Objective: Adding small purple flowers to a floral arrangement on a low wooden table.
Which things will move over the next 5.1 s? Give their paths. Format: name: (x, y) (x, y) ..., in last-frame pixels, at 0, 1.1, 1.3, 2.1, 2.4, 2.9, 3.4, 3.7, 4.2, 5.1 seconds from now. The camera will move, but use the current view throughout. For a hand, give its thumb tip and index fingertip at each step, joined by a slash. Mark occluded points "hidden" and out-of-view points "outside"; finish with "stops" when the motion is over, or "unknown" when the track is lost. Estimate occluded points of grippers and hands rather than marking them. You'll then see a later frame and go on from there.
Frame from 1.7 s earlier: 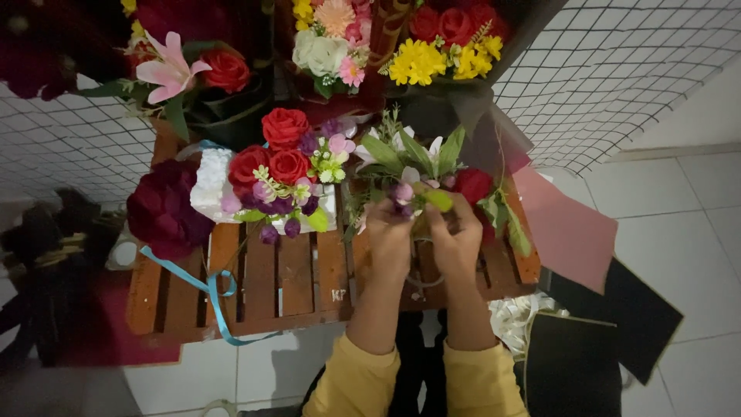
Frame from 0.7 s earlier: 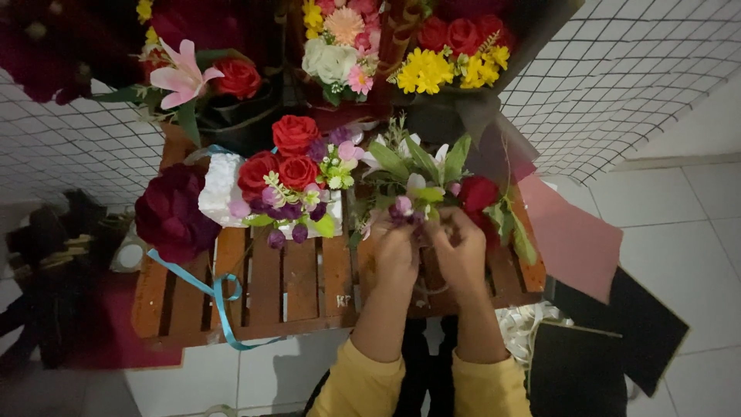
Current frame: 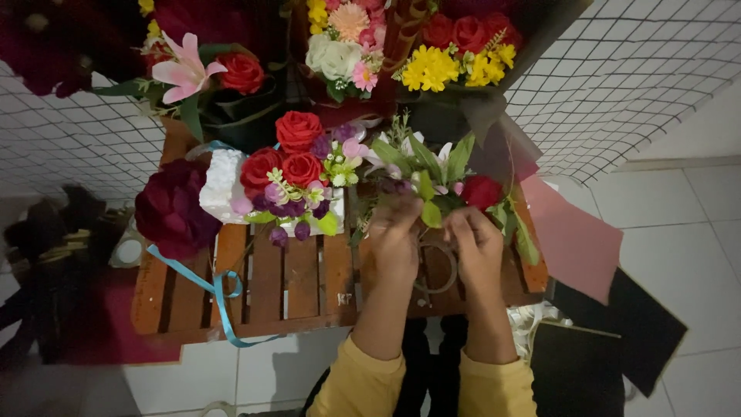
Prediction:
small purple flower sprig with green leaves: (415, 196) (439, 202) (443, 200) (434, 214) (451, 223) (450, 224) (447, 228) (444, 221) (427, 192) (460, 191)
left hand: (415, 201)/(411, 194) (445, 219)/(436, 214) (448, 224)/(439, 215) (429, 214)/(420, 200) (428, 207)/(433, 202) (442, 219)/(439, 204) (442, 230)/(443, 207) (447, 229)/(437, 205) (439, 210)/(427, 206) (463, 220)/(457, 207)
right hand: (454, 214)/(444, 231) (457, 209)/(455, 199) (465, 212)/(454, 217) (477, 210)/(479, 200) (464, 208)/(461, 205) (472, 209)/(468, 216) (467, 217)/(464, 215) (483, 210)/(474, 202) (459, 219)/(453, 211) (468, 220)/(468, 203)

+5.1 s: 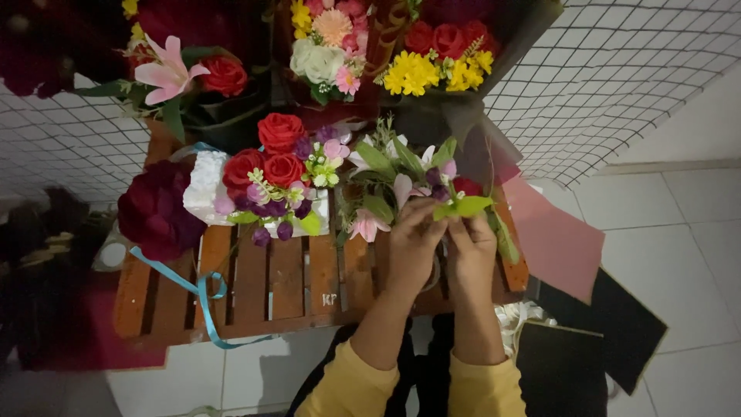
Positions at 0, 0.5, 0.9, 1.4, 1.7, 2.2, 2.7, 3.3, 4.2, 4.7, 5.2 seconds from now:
small purple flower sprig with green leaves: (447, 190) (428, 195) (446, 203) (449, 199) (445, 201) (454, 207) (446, 204) (430, 193) (463, 205) (445, 198) (455, 207)
left hand: (450, 218)/(444, 205) (434, 215)/(432, 201) (441, 216)/(448, 205) (439, 216)/(447, 210) (439, 218)/(444, 207) (443, 222)/(451, 225) (439, 221)/(443, 208) (433, 220)/(433, 204) (435, 219)/(442, 218) (428, 217)/(431, 216) (433, 217)/(438, 218)
right hand: (455, 219)/(456, 202) (453, 216)/(445, 211) (467, 215)/(453, 219) (491, 207)/(487, 214) (499, 206)/(487, 204) (482, 213)/(472, 223) (462, 216)/(476, 187) (461, 212)/(469, 192) (453, 220)/(469, 191) (463, 221)/(466, 200) (497, 218)/(490, 202)

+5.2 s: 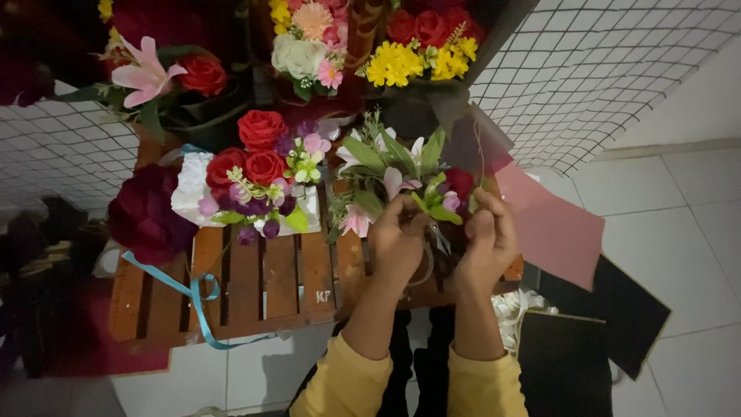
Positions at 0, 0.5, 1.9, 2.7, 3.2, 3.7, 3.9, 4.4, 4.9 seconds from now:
small purple flower sprig with green leaves: (443, 200) (434, 205) (430, 201) (434, 204) (435, 202) (433, 204) (433, 203) (433, 200) (422, 192)
left hand: (422, 212)/(427, 212) (417, 209)/(425, 208) (433, 211)/(427, 209) (432, 207)/(435, 212) (433, 211)/(435, 213) (428, 211)/(435, 212) (427, 210)/(434, 211) (419, 210)/(432, 210) (482, 233)/(450, 243)
right hand: (486, 209)/(478, 193) (454, 216)/(463, 203) (446, 213)/(434, 201) (450, 215)/(435, 202) (446, 215)/(439, 203) (450, 210)/(434, 205) (447, 214)/(436, 204) (439, 211)/(437, 201) (427, 204)/(421, 198)

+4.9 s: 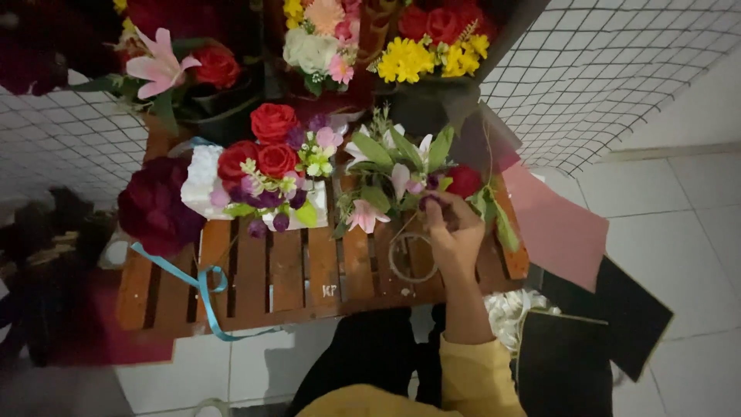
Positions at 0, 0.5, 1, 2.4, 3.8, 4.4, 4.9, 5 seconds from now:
small purple flower sprig with green leaves: (427, 191) (441, 191) (435, 189) (453, 197) (442, 197) stops
left hand: (489, 232)/(456, 242) (429, 250)/(419, 245) (380, 291)/(381, 276) (455, 215)/(452, 197) (432, 205)/(440, 201) (430, 203)/(433, 205) (442, 207)/(439, 201) (439, 207)/(437, 200)
right hand: (432, 202)/(426, 197) (446, 201)/(442, 193) (443, 198)/(439, 191) (460, 208)/(461, 197) (449, 206)/(445, 212) (464, 204)/(453, 208) (457, 204)/(449, 208) (454, 205)/(447, 209)

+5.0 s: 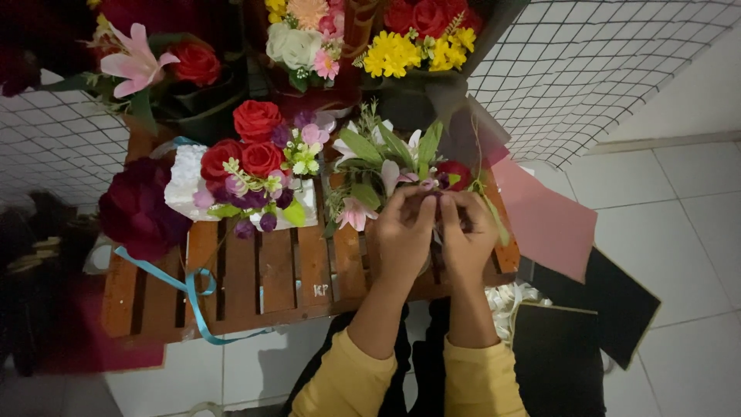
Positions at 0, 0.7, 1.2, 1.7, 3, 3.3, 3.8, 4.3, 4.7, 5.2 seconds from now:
left hand: (432, 198)/(431, 191) (427, 201)/(433, 194) (422, 210)/(424, 190) (426, 204)/(429, 201) (433, 198)/(432, 199) (432, 198)/(429, 202) (437, 195)/(435, 202) (437, 197)/(435, 203) (429, 200)/(428, 202) (430, 196)/(430, 197)
right hand: (448, 196)/(441, 200) (449, 196)/(440, 198) (442, 198)/(437, 199) (430, 205)/(437, 194) (458, 197)/(442, 205) (446, 206)/(437, 203) (444, 206)/(449, 199) (456, 204)/(452, 202) (455, 204)/(455, 192) (466, 205)/(454, 198)

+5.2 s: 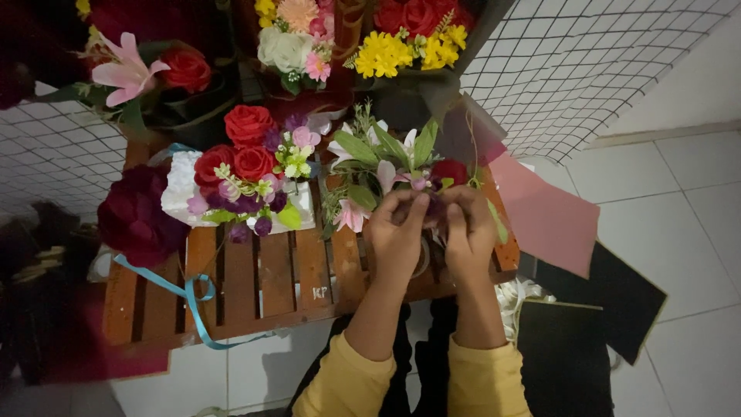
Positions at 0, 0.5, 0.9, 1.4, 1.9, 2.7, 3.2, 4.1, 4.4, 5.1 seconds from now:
left hand: (425, 195)/(424, 197) (429, 202)/(429, 201) (428, 200)/(429, 199) (426, 197)/(425, 196) (445, 205)/(433, 189) (427, 201)/(431, 194) (431, 196)/(430, 199) (424, 197)/(426, 200) (419, 195)/(426, 203) (410, 195)/(419, 205)
right hand: (460, 203)/(448, 196) (439, 207)/(444, 201) (444, 208)/(442, 201) (432, 215)/(438, 203) (443, 207)/(447, 200) (451, 196)/(450, 202) (437, 202)/(441, 199) (448, 197)/(452, 194) (446, 205)/(433, 207) (432, 212)/(429, 215)

